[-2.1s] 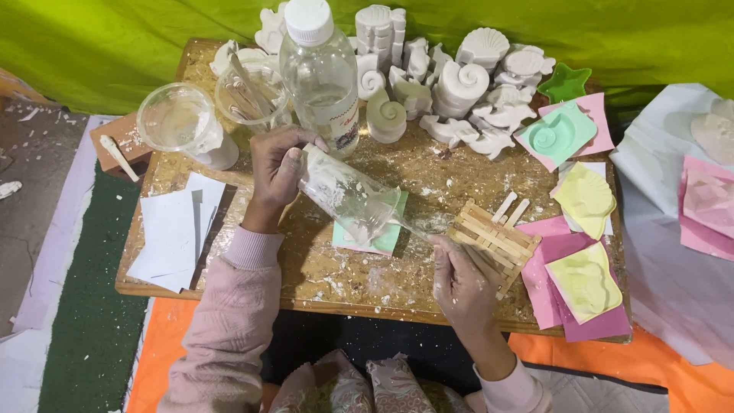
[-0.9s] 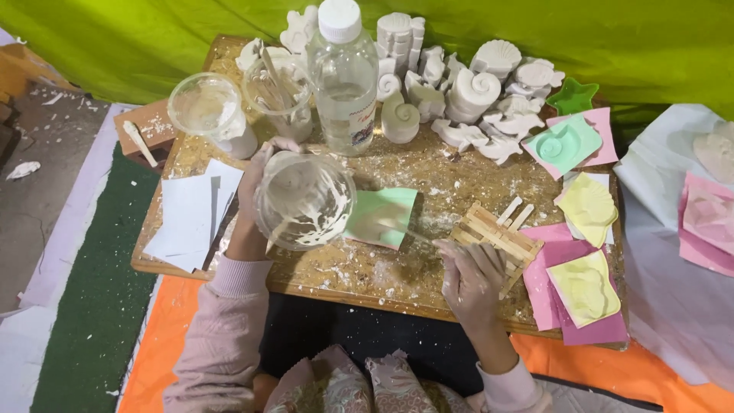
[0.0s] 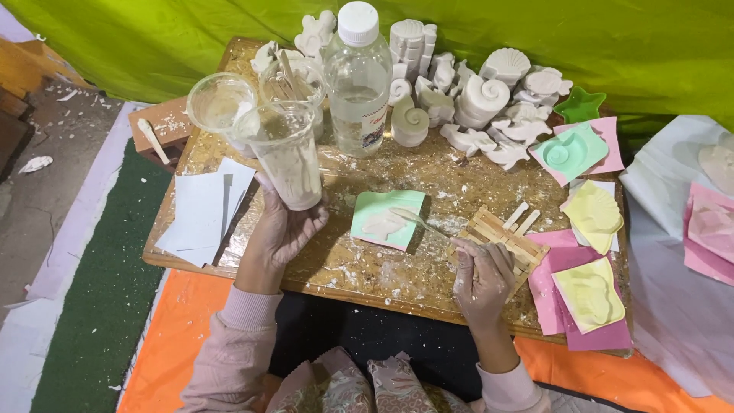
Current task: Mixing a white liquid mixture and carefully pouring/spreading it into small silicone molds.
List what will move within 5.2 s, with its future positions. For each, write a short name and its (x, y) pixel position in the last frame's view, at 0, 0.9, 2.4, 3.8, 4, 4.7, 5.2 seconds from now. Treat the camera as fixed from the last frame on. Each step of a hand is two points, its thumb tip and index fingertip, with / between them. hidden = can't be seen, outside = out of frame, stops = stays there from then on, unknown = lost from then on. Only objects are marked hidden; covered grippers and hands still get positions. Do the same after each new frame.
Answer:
clear plastic mixing cup: (287, 158) (284, 178) (290, 177) stops
plaster-coated plastic spoon: (425, 226) (430, 219) (423, 225) (369, 200) (374, 205) (374, 210) (375, 211)
left hand: (262, 181)/(316, 179) (323, 214)/(286, 176) (345, 218)/(348, 219) (392, 221)/(374, 213) (394, 216)/(366, 218) (384, 218)/(375, 220) (387, 222)/(372, 223)
right hand: (459, 246)/(451, 241) (467, 241)/(459, 238) (457, 240)/(450, 236) (277, 43)/(299, 53) (291, 19)/(300, 36) (280, 89)/(281, 96) (277, 95)/(277, 97)

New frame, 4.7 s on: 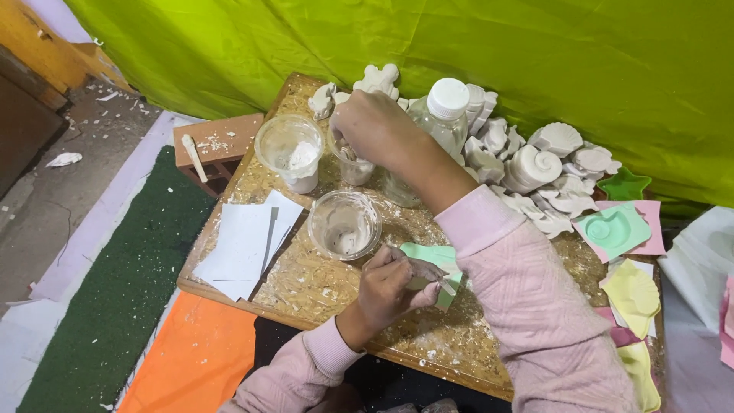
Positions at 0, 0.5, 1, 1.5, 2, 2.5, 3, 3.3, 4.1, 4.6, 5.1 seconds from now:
plaster-coated plastic spoon: (424, 270) (426, 271) (425, 270) (425, 270) (419, 263) (435, 235) (452, 241) (453, 244) (315, 229) (346, 214) (367, 214)
wooden craft stick: hidden hidden hidden (347, 147) (368, 128) (587, 279) (474, 282) (477, 293) (462, 288) (478, 281) (463, 295)
left hand: (435, 280)/(424, 280) (439, 285)/(421, 282) (433, 281)/(422, 281) (432, 281)/(421, 280) (434, 277)/(418, 265) (443, 258)/(440, 248) (453, 258)/(452, 249) (455, 257)/(443, 256) (350, 235)/(346, 236) (340, 216)/(341, 209) (396, 280)/(395, 280)
right hand: (346, 137)/(346, 144) (345, 144)/(345, 146) (350, 137)/(350, 140) (348, 131)/(349, 135) (387, 86)/(371, 72) (605, 299)/(599, 292) (510, 294)/(502, 295) (506, 300)/(494, 301) (503, 299)/(490, 298) (506, 302)/(500, 297) (490, 308)/(481, 297)

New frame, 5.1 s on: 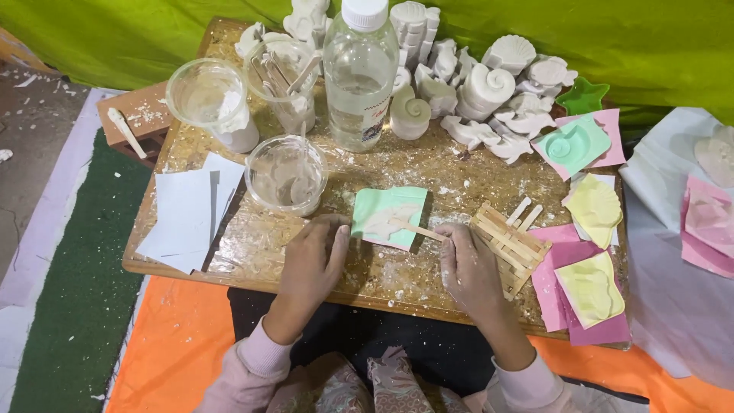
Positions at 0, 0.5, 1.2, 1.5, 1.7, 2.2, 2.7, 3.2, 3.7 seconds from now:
wooden craft stick: (420, 231) (432, 208) (420, 209) (419, 216) (421, 211) (432, 205) (411, 223) (405, 217) (411, 209)
left hand: (344, 224)/(347, 225) (354, 212)/(355, 195) (354, 210)/(358, 198) (356, 210)/(358, 198) (357, 212)/(359, 199) (356, 212)/(357, 200) (357, 212)/(357, 202) (354, 211)/(355, 200) (353, 212)/(352, 196)
right hand: (446, 239)/(438, 230) (455, 226)/(450, 220) (447, 221)/(437, 212) (442, 221)/(429, 219) (453, 219)/(437, 215) (462, 214)/(449, 210) (439, 234)/(428, 229) (433, 222)/(425, 220) (441, 217)/(432, 208)

